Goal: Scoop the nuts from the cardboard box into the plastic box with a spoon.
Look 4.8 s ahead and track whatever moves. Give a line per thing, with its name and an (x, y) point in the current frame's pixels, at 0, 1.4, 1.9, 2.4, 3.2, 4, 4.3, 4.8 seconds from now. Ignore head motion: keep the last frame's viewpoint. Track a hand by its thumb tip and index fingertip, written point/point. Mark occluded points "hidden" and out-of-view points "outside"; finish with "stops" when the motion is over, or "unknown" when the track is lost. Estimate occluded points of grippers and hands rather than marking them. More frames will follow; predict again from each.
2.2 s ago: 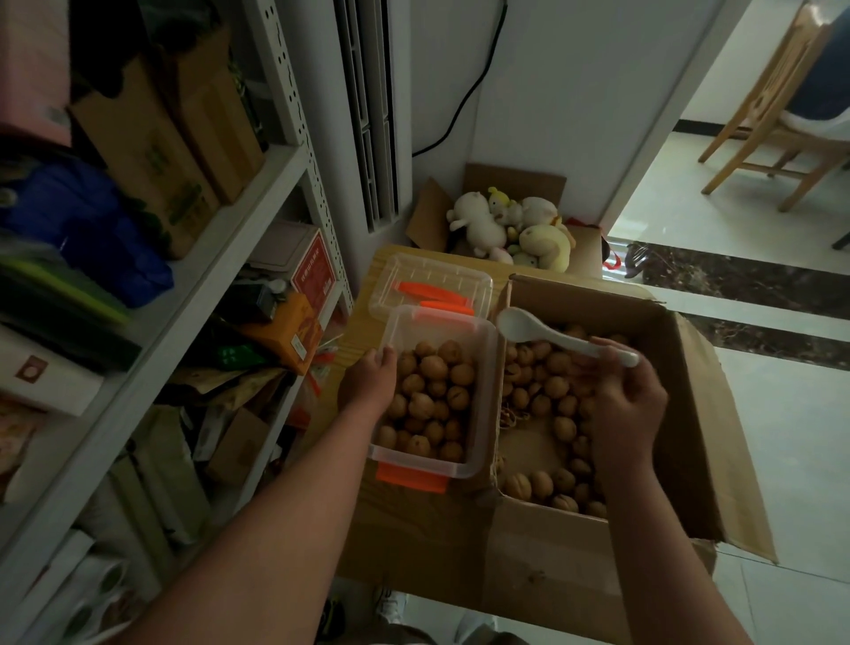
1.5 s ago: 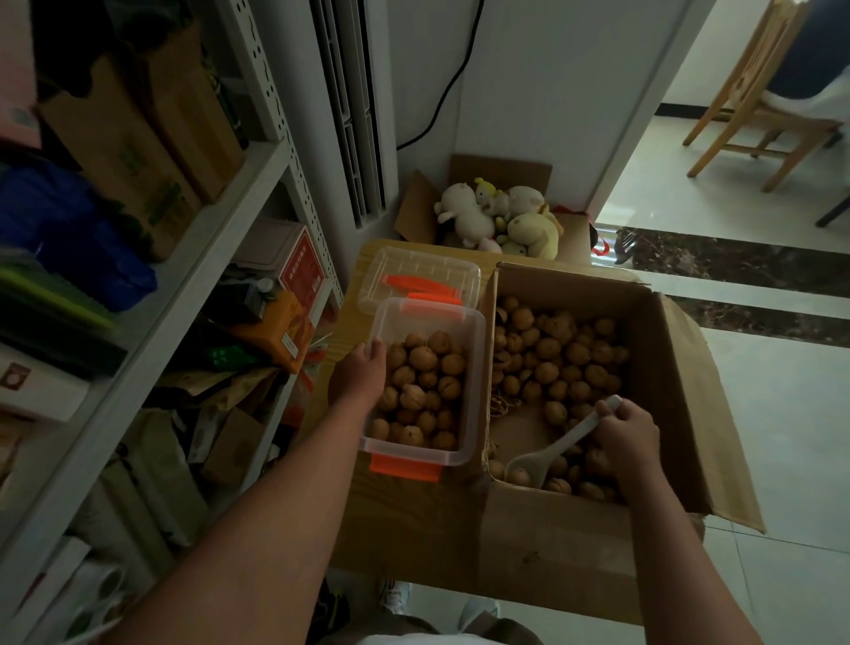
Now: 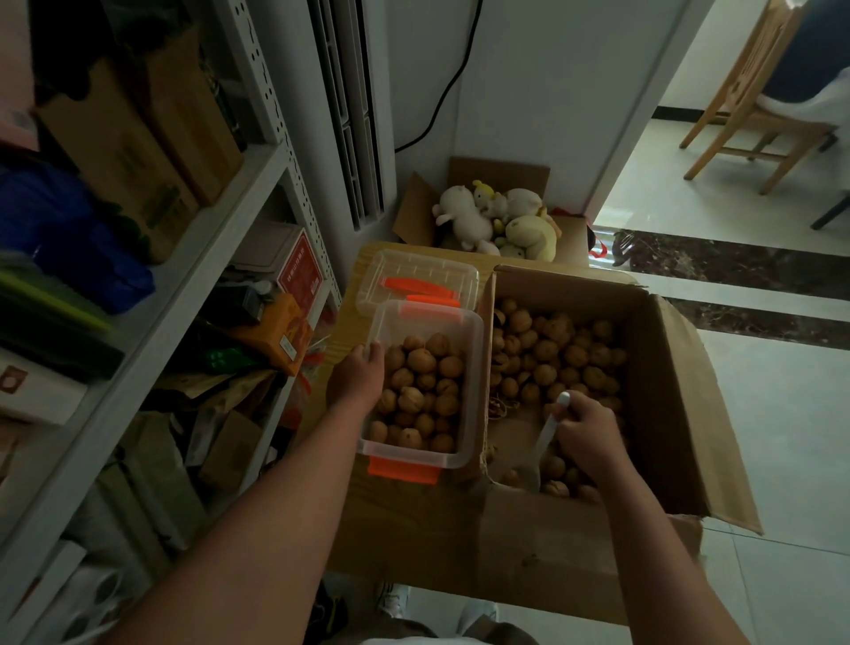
white plastic spoon: (542, 444) (525, 325) (563, 422) (568, 449) (563, 380) (551, 435) (535, 448) (557, 403)
large ridged walnut: hidden hidden hidden (535, 477) (508, 398) (430, 434) stops
right hand: (559, 420)/(547, 416) (567, 326)/(556, 316) (584, 405)/(576, 403) (603, 400)/(600, 413) (634, 343)/(612, 353) (570, 400)/(562, 399) (563, 408)/(553, 412) (619, 356)/(603, 364)

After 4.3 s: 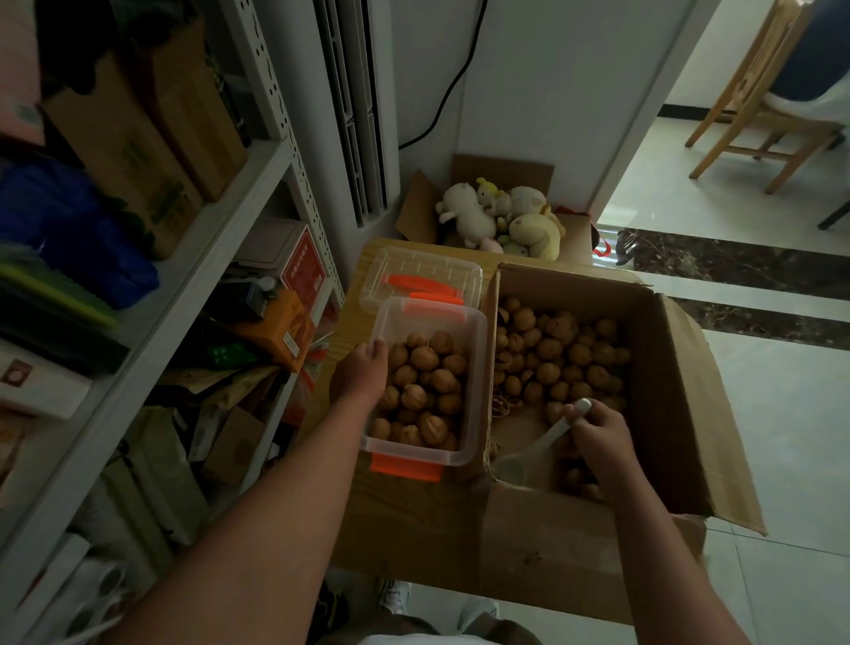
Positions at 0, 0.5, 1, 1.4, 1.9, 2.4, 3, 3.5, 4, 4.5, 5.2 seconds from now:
white plastic spoon: (538, 447) (560, 402) (513, 353) (554, 411) (542, 428) (559, 358) (533, 339) (580, 404) (550, 429) (541, 446) (540, 413)
brown walnut: hidden hidden hidden hidden (496, 449) (491, 371) hidden hidden hidden hidden hidden
right hand: (566, 407)/(556, 411) (624, 355)/(608, 363) (562, 337)/(547, 340) (585, 384)/(576, 381) (586, 395)/(573, 401) (634, 334)/(615, 340) (579, 335)/(565, 331) (602, 400)/(594, 397) (603, 395)/(589, 402) (577, 408)/(567, 414) (580, 392)/(569, 399)

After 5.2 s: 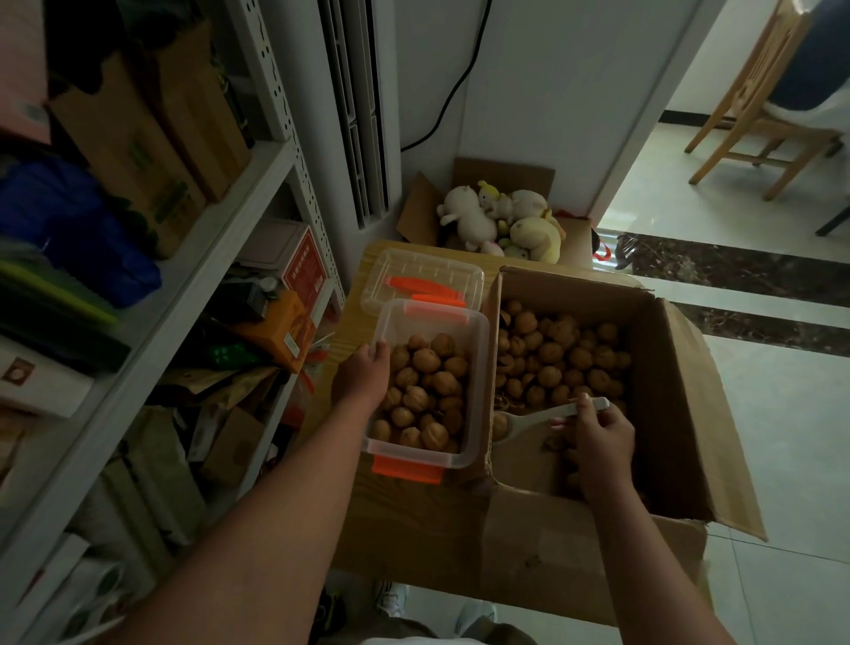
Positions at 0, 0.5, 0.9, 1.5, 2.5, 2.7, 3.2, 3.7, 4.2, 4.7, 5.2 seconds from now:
white plastic spoon: (542, 416) (549, 353) (556, 338) (625, 382) (571, 441) (577, 433) (535, 353) (549, 341) (561, 425) (580, 389) (514, 357)
pale walnut with dark seam: (499, 426) (490, 349) (429, 409) stops
round tan walnut: hidden hidden hidden hidden (526, 452) (525, 443) (471, 360) (451, 427) stops
small tan walnut: hidden hidden hidden hidden hidden hidden hidden hidden (518, 444) (524, 392) (456, 397)
right hand: (582, 396)/(571, 402) (624, 342)/(601, 343) (605, 341)/(592, 336) (634, 409)/(626, 391) (615, 412)/(608, 420) (639, 405)/(627, 412) (603, 336)/(588, 338) (590, 341)/(579, 336) (596, 405)/(591, 409) (658, 374)/(642, 377) (555, 353)/(542, 347)

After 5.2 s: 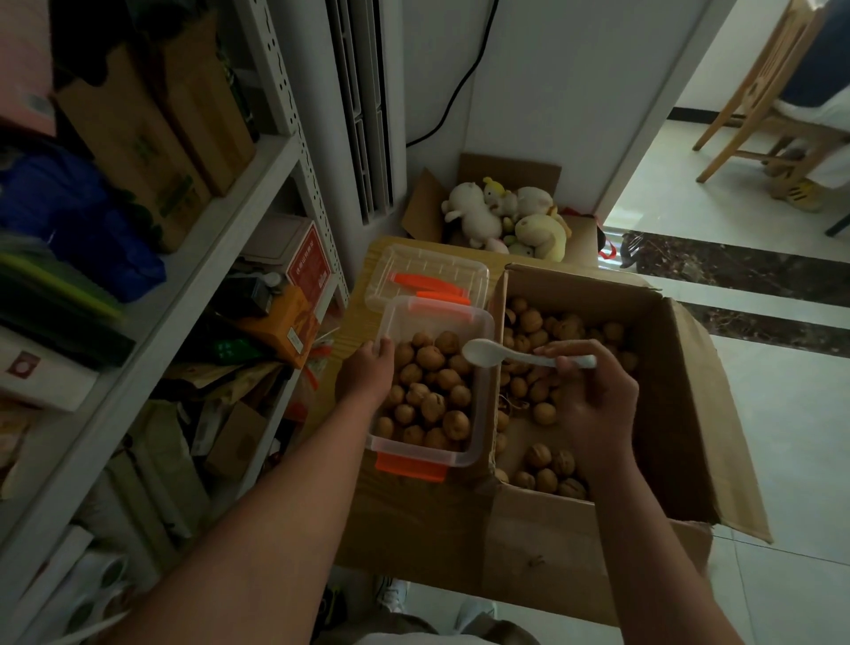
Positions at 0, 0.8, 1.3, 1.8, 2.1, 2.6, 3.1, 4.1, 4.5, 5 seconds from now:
white plastic spoon: (521, 356) (551, 426) (540, 360) (498, 375) (523, 351) (553, 428) (557, 430) (560, 357) (481, 345) (485, 369)
brown walnut: hidden (503, 437) (475, 363) hidden hidden hidden hidden hidden hidden hidden
brown walnut: hidden hidden hidden hidden hidden hidden hidden (497, 356) (453, 351) (453, 351)
right hand: (562, 353)/(549, 347) (596, 399)/(586, 404) (612, 338)/(602, 342) (565, 366)/(559, 376) (594, 355)/(575, 360) (578, 396)/(573, 406) (600, 386)/(589, 403) (629, 338)/(604, 344) (500, 376)/(482, 364) (513, 392)/(487, 389)

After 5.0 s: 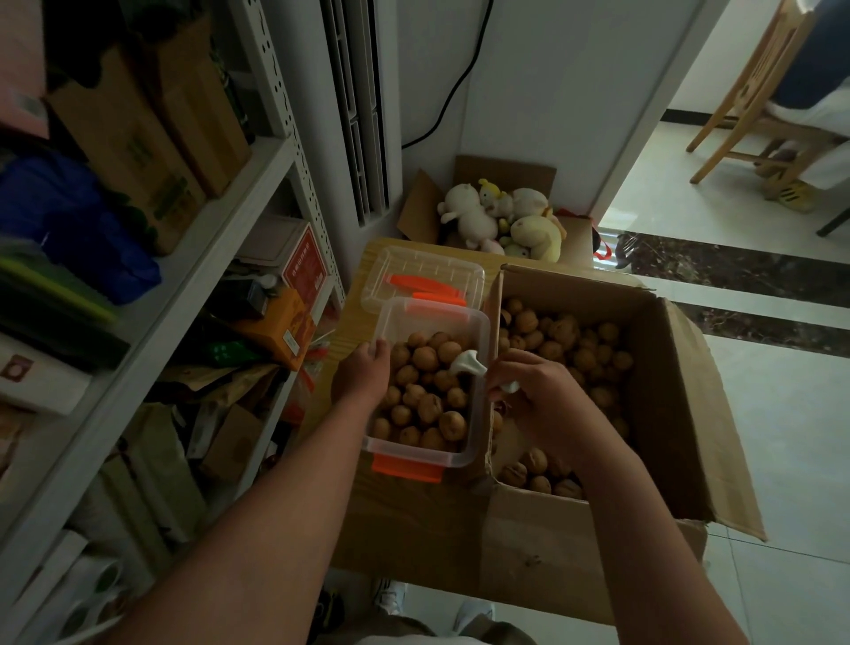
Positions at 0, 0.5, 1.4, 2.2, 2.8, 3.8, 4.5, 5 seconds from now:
white plastic spoon: (481, 370) (588, 411) (569, 353) (566, 336) (535, 420) (526, 325) (585, 422) (585, 402)
brown walnut: hidden hidden hidden hidden hidden hidden (539, 420) (532, 392)
right hand: (509, 392)/(482, 389) (596, 390)/(596, 402) (639, 344)/(629, 349) (600, 348)/(595, 338) (559, 396)/(557, 402) (558, 344)/(557, 332) (630, 407)/(623, 410) (641, 397)/(633, 399)

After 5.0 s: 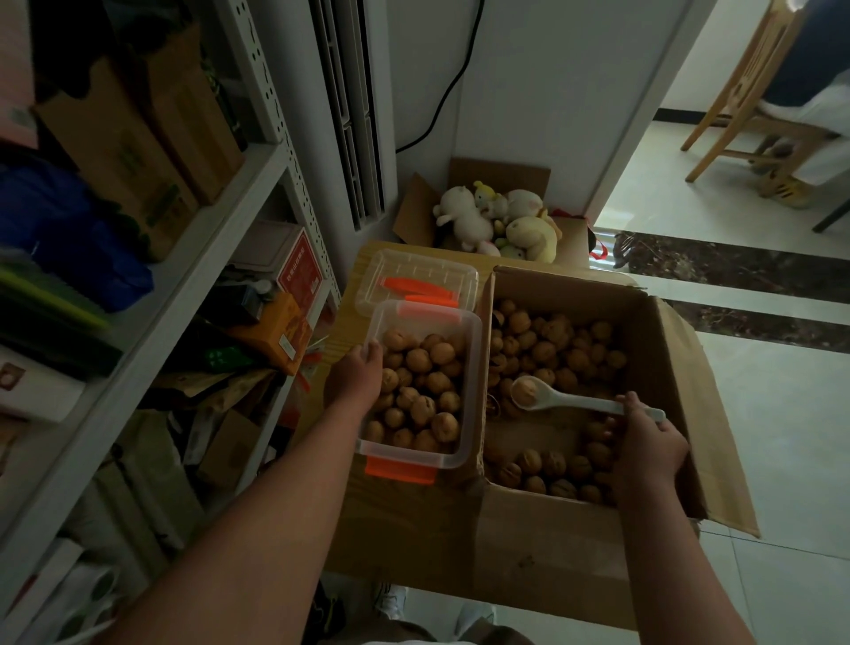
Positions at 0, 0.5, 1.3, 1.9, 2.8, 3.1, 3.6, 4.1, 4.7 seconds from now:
white plastic spoon: (576, 402) (470, 328) (597, 398) (581, 417) (556, 334) (593, 398) (573, 412) (544, 328) (573, 349)
brown walnut: (526, 392) (421, 334) hidden hidden hidden hidden hidden hidden hidden
brown walnut: hidden hidden hidden hidden hidden hidden (526, 406) (491, 316) (420, 335)
right hand: (631, 395)/(624, 397) (497, 338)/(494, 329) (616, 400)/(614, 395) (622, 408)/(617, 412) (580, 342)/(581, 334) (618, 383)/(614, 381) (617, 401)/(610, 405) (593, 325)/(585, 325) (600, 353)/(596, 346)

